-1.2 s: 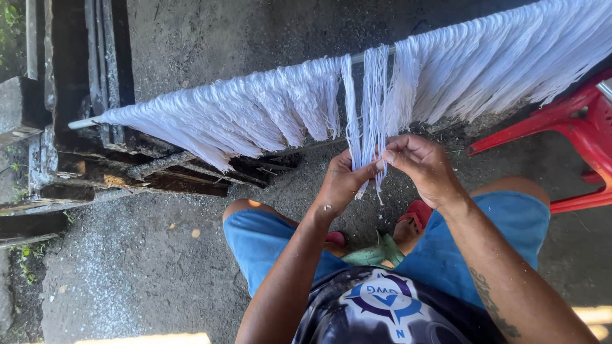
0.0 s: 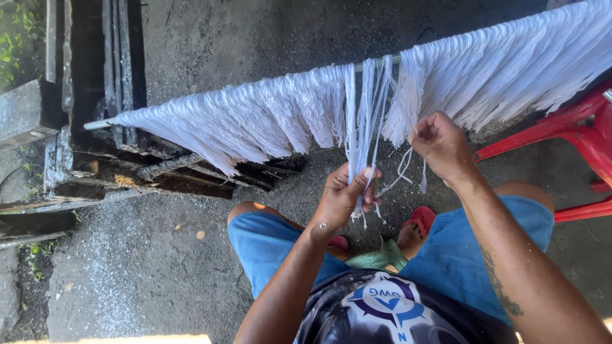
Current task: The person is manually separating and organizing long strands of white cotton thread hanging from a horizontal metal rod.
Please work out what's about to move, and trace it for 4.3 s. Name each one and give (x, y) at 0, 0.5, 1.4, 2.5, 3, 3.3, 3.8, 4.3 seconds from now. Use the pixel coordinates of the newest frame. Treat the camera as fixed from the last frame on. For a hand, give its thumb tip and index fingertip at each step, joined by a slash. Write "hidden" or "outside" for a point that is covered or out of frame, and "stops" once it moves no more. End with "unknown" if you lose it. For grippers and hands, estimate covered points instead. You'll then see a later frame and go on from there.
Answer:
bunch of white cotton threads: (365, 129) (371, 121) (370, 126) (385, 123) (375, 124) (376, 123) (374, 131) (372, 128)
left hand: (373, 172)/(380, 177) (355, 146)/(357, 149) (359, 181)/(360, 203) (367, 168)/(367, 170) (375, 175)/(370, 174) (355, 152)/(353, 155) (372, 180)/(367, 172) (367, 190)/(361, 191)
right hand: (411, 142)/(414, 132) (373, 140)/(374, 139) (370, 152)/(368, 155) (395, 144)/(396, 142) (360, 153)/(363, 151) (375, 143)/(374, 146) (373, 174)/(371, 165) (379, 164)/(375, 163)

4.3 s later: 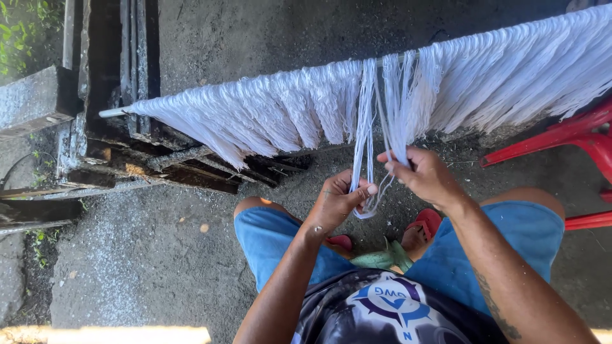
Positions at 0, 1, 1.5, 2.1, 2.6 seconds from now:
bunch of white cotton threads: (384, 126) (380, 123) (392, 124) (381, 126) (402, 124)
left hand: (377, 188)/(371, 189) (368, 171)/(367, 171) (350, 169)/(351, 164) (361, 175)/(360, 172) (347, 174)/(346, 175)
right hand: (390, 163)/(386, 162) (368, 166)/(368, 165) (390, 163)/(388, 156) (367, 164)/(368, 173) (398, 155)/(400, 160)

